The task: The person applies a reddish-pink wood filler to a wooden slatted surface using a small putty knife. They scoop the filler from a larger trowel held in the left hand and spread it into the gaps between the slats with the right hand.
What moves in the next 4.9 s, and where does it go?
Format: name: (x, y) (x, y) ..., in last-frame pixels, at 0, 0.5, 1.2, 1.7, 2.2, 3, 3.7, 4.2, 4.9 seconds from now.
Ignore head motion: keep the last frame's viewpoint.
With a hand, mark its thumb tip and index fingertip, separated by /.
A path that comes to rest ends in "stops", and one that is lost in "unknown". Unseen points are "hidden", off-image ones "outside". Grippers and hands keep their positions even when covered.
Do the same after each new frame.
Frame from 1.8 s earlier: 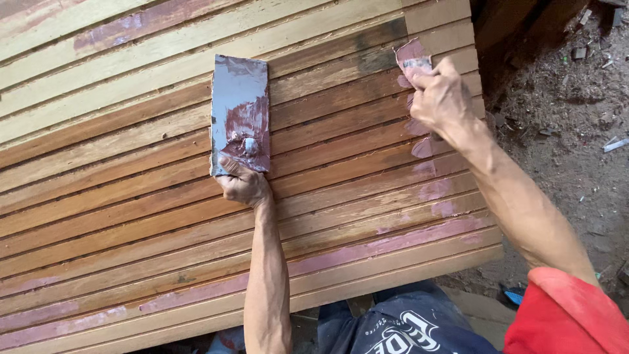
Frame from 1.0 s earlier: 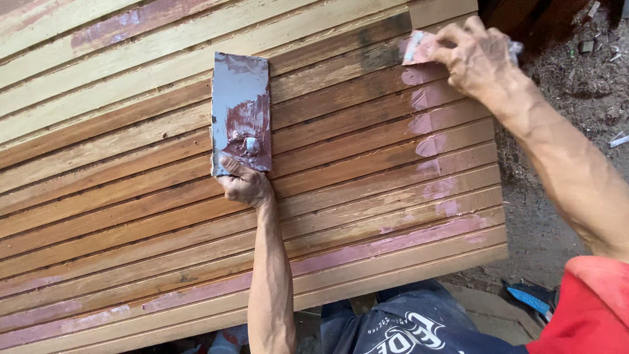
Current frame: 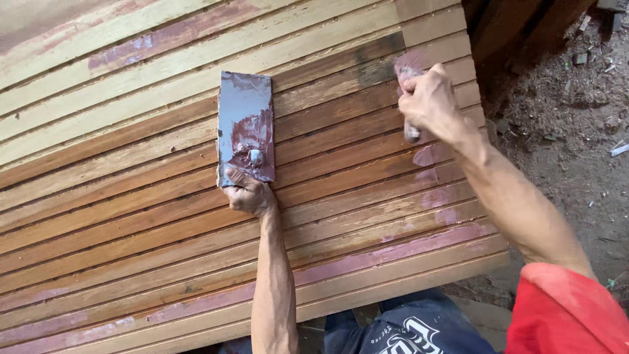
flat rectangular trowel board with filler: (246, 128) (246, 130) (246, 130) (246, 130) (246, 132) (246, 131) (245, 133) (246, 132) (245, 149)
small putty knife: (411, 93) (413, 70) (451, 31) (454, 36) (431, 33) (438, 7) (407, 4) outside (339, 160)
left hand: (228, 168)/(232, 168) (228, 172)/(231, 171) (229, 171)/(232, 172) (228, 172)/(233, 171) (229, 175)/(236, 175) (229, 173)/(234, 175) (230, 173)/(238, 175) (231, 175)/(240, 175) (223, 189)/(232, 178)
right hand: (409, 98)/(405, 89) (411, 81)/(420, 88) (466, 41)/(437, 37) (453, 50)/(447, 31) (429, 44)/(422, 31) (448, 19)/(421, 13) (410, 21)/(418, 26) outside (345, 168)/(332, 162)

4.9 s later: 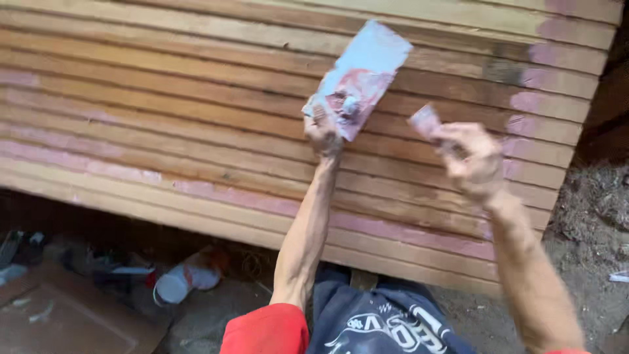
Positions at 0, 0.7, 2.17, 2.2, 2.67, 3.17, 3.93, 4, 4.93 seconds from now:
flat rectangular trowel board with filler: (358, 79) (386, 144) (374, 84) (374, 83) (374, 79) (373, 79) (373, 81) (373, 81) (370, 95)
small putty knife: (444, 140) (419, 216) (586, 41) (587, 42) (602, 36) (572, 26) (587, 21) (597, 31) (471, 184)
left hand: (317, 99)/(324, 96) (336, 165)/(343, 152) (332, 104)/(329, 109) (331, 105)/(329, 109) (333, 99)/(330, 103) (333, 100)/(331, 102) (332, 101)/(330, 105) (333, 102)/(331, 103) (329, 118)/(323, 113)
right hand: (442, 149)/(438, 136) (419, 232)/(406, 215) (589, 50)/(564, 40) (591, 50)/(564, 41) (609, 48)/(599, 31) (574, 40)/(565, 35) (596, 42)/(586, 19) (598, 51)/(591, 28) unknown

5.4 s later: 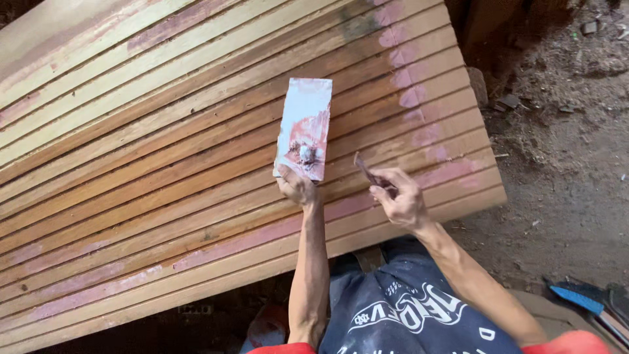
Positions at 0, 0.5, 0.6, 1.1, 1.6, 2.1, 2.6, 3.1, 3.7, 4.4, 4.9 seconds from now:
flat rectangular trowel board with filler: (305, 129) (275, 138) (276, 138) (275, 137) (274, 139) (311, 137) (331, 104) (377, 76) (269, 114) stops
small putty knife: (375, 181) (424, 62) (409, 51) (395, 44) (430, 6) (369, 151) (421, 163) (433, 132) (415, 13) outside (368, 33)
left hand: (277, 167)/(284, 155) (255, 170)/(261, 170) (256, 168)/(261, 170) (256, 169)/(259, 171) (255, 171)/(258, 173) (291, 175)/(299, 164) (318, 146)/(311, 138) (347, 115)/(343, 110) (258, 150)/(259, 156) stops
right hand: (374, 188)/(374, 173) (420, 71)/(416, 62) (410, 57)/(409, 45) (396, 49)/(388, 44) (436, 19)/(421, 14) (372, 156)/(363, 143) (418, 168)/(409, 156) (433, 134)/(424, 126) (418, 13)/(407, 2) outside (366, 20)/outside

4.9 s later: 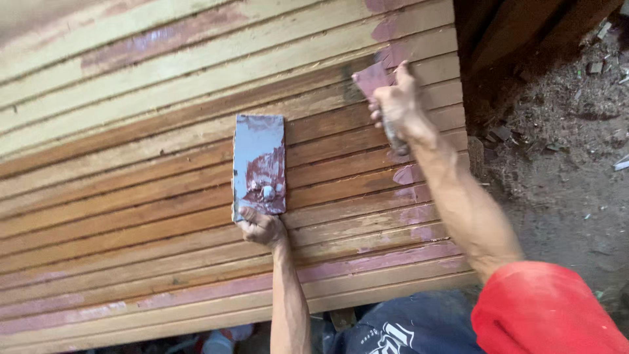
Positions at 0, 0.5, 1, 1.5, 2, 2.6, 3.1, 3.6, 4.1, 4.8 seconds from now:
small putty knife: (383, 103) (365, 106) (428, 81) outside outside outside outside outside outside outside
left hand: (241, 209)/(247, 205) (246, 210)/(250, 206) (248, 212)/(257, 212) (247, 209)/(262, 213) (246, 204)/(255, 202) stops
right hand: (383, 93)/(407, 68) (364, 100)/(380, 79) (417, 77)/(411, 58) outside outside outside outside outside outside outside

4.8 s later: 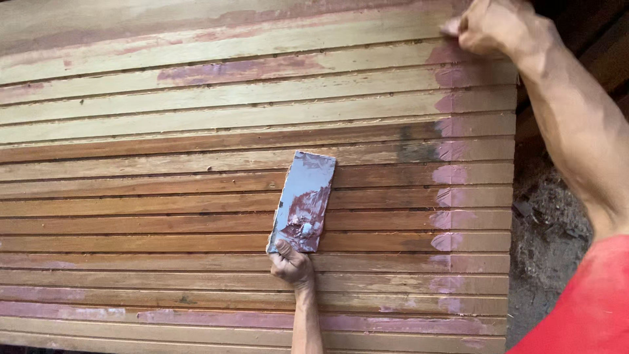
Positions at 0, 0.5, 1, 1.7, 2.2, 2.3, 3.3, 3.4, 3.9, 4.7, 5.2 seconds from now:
flat rectangular trowel board with filler: (304, 202) (306, 205) (312, 198) (310, 186) (314, 186) (313, 187) (312, 186) (312, 185) (313, 189) (312, 193) (322, 198)
small putty knife: (458, 28) (349, 248) (339, 252) outside outside outside outside outside outside outside outside
left hand: (276, 240)/(279, 237) (284, 240)/(281, 233) (284, 232)/(287, 224) (280, 217)/(285, 213) (284, 216)/(289, 216) (284, 216)/(288, 216) (283, 217)/(289, 218) (282, 217)/(289, 218) (283, 219)/(286, 218) (284, 226)/(289, 224) (293, 231)/(298, 227)
right hand: (457, 51)/(456, 50) (353, 261)/(341, 245) (344, 262)/(331, 254) outside outside (484, 3)/(476, 2) outside outside outside outside outside

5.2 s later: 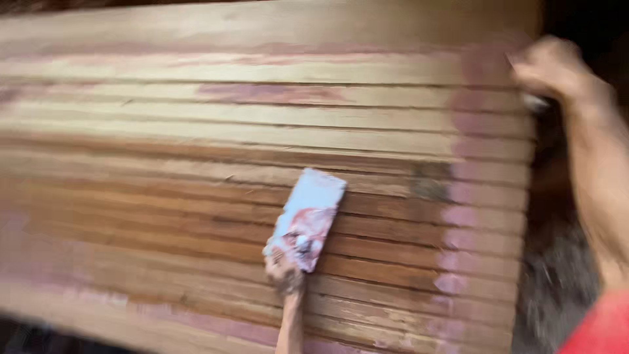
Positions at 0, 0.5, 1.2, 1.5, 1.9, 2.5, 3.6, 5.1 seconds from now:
flat rectangular trowel board with filler: (307, 218) (283, 200) (243, 227) (224, 226) (169, 166) (139, 170) (140, 169) (146, 178)
small putty knife: (524, 79) (390, 180) (263, 298) (265, 316) (288, 269) (268, 56) (318, 74) (277, 46)
left hand: (273, 244)/(279, 242) (261, 244)/(263, 227) (218, 271)/(230, 252) (194, 257)/(205, 240) (148, 194)/(153, 185) (109, 204)/(125, 201) (107, 202)/(121, 202) (112, 213)/(123, 212)
right hand: (515, 71)/(510, 62) (390, 190)/(389, 178) (261, 305)/(253, 293) (260, 315)/(256, 299) (280, 256)/(287, 239) (270, 61)/(267, 51) (320, 75)/(313, 67) (293, 48)/(282, 49)

